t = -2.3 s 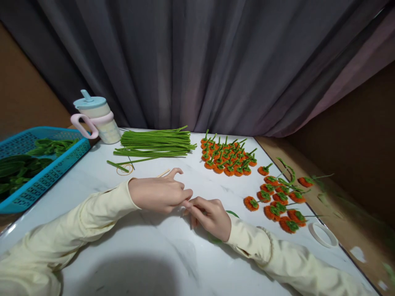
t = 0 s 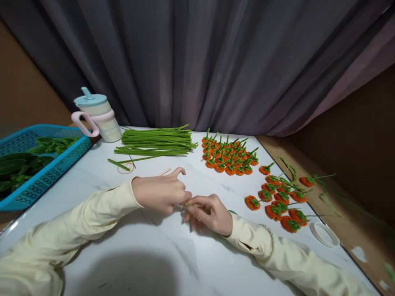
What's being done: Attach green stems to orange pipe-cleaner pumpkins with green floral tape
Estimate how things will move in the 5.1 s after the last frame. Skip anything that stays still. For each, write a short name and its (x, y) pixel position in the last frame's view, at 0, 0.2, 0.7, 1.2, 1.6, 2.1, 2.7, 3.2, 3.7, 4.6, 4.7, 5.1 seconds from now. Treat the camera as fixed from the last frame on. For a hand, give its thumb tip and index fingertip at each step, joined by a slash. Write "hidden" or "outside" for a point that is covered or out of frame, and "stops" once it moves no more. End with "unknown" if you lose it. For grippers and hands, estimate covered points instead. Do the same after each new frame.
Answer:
orange pipe-cleaner pumpkin: hidden hidden hidden (162, 207) (160, 199) (159, 202) (159, 210) (175, 201) (185, 202) (190, 209) (190, 209) (203, 198)
left hand: (169, 198)/(176, 206) (170, 199)/(178, 207) (178, 213)/(172, 220) unknown
right hand: (188, 209)/(182, 210) (188, 206)/(180, 210) (189, 222)/(177, 217) (189, 227)/(174, 225) (186, 217)/(172, 223) (183, 219)/(178, 231) (187, 230)/(177, 247) (187, 224)/(162, 228) (181, 221)/(173, 202) (187, 213)/(182, 207) (187, 213)/(184, 206) (191, 197)/(192, 198)

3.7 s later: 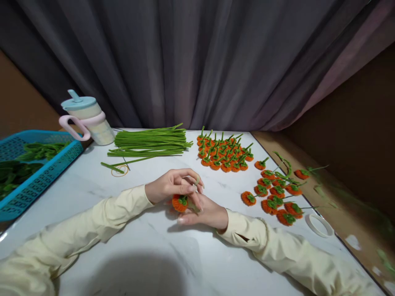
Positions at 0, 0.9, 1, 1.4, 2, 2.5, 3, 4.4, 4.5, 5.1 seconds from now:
orange pipe-cleaner pumpkin: (180, 202) (186, 208) (186, 208) (198, 197) stops
left hand: (196, 188)/(200, 185) (190, 186)/(189, 191) (189, 188)/(186, 194) (187, 182)/(172, 193) (177, 184)/(162, 202) (191, 201)/(183, 192) (182, 180)/(173, 189) (183, 183)/(175, 190) (182, 183)/(176, 191) (180, 188)/(176, 192)
right hand: (177, 222)/(169, 203) (183, 213)/(178, 207) (183, 213)/(180, 206) (187, 197)/(188, 197) (192, 193)/(187, 194) (191, 192)/(186, 191) (190, 193)/(184, 193) stops

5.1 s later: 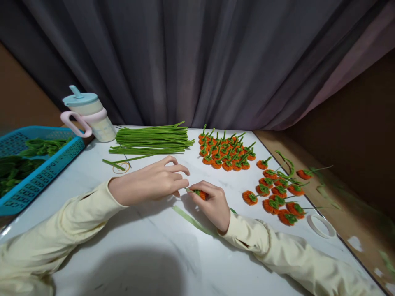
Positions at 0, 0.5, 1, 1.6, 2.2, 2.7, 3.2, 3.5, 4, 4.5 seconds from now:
orange pipe-cleaner pumpkin: (200, 195) (200, 196) (202, 191) (252, 181) stops
left hand: (182, 185)/(178, 189) (173, 182)/(173, 193) (191, 169)/(217, 176) (266, 170)/(264, 171) (273, 165)/(268, 167) (236, 204)/(220, 201) (191, 224)/(186, 216) (190, 224)/(182, 218) (188, 220)/(183, 212) (189, 224)/(185, 211)
right hand: (192, 192)/(187, 193) (190, 192)/(185, 193) (227, 216)/(223, 187) (316, 294)/(287, 268) (312, 290)/(287, 266) (301, 282)/(278, 260) (281, 262)/(272, 246) (281, 261)/(272, 246) (280, 258)/(272, 244) (254, 254)/(242, 236)

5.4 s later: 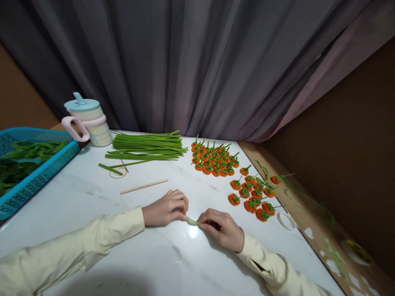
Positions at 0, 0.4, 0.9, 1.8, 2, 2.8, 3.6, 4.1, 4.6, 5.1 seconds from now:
green floral tape roll: (210, 224) (232, 243) hidden hidden hidden hidden hidden hidden hidden hidden
bunch of orange pipe-cleaner pumpkins: (214, 169) (214, 169) (214, 169) (214, 169) (214, 167) (191, 178) (185, 175) stops
orange pipe-cleaner pumpkin: hidden hidden hidden hidden hidden (198, 185) (185, 193) (185, 193) (185, 196) (180, 194)
left hand: (189, 218)/(185, 216) (200, 210)/(198, 214) (201, 185)/(195, 182) (243, 147)/(236, 158) (257, 160)/(248, 166) (208, 179)/(209, 183) (183, 203)/(182, 182) (183, 195)/(182, 188) (189, 203)/(187, 194) (185, 201)/(184, 194)
right hand: (202, 223)/(199, 227) (193, 217)/(197, 207) (199, 204)/(196, 203) (199, 211)/(194, 212) (200, 212)/(194, 213) (200, 212)/(195, 214) (196, 208)/(194, 211) (195, 203)/(193, 209) (196, 200)/(193, 207) (190, 197)/(190, 203)

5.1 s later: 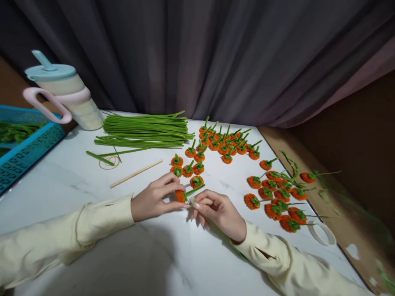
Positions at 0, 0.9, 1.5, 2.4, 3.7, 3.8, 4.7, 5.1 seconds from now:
orange pipe-cleaner pumpkin: (181, 196) (185, 200) (185, 204) (185, 207) (183, 211) stops
left hand: (187, 206)/(187, 195) (184, 209)/(191, 202) (184, 213)/(191, 203) (184, 215)/(188, 209) (180, 212)/(188, 213) (179, 210)/(187, 211) (178, 208)/(187, 210) (181, 208)/(178, 213)
right hand: (195, 204)/(195, 208) (192, 200)/(192, 206) (192, 202)/(192, 207) (191, 206)/(191, 208) (193, 212)/(193, 208) stops

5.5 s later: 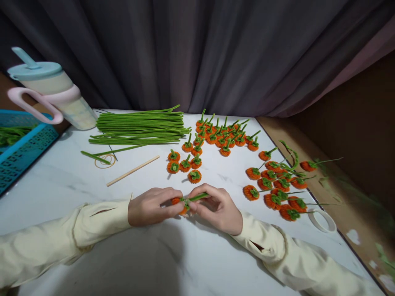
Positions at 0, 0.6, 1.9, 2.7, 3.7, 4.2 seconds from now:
left hand: (176, 205)/(184, 205) (180, 204)/(176, 205) (178, 207)/(184, 204) (178, 207)/(184, 207) (180, 204)/(185, 195) (180, 206)/(185, 200)
right hand: (190, 206)/(189, 202) (190, 206)/(191, 201) (191, 206)/(188, 205) (191, 210)/(190, 191) (191, 203)/(191, 191) (190, 201)/(194, 195)

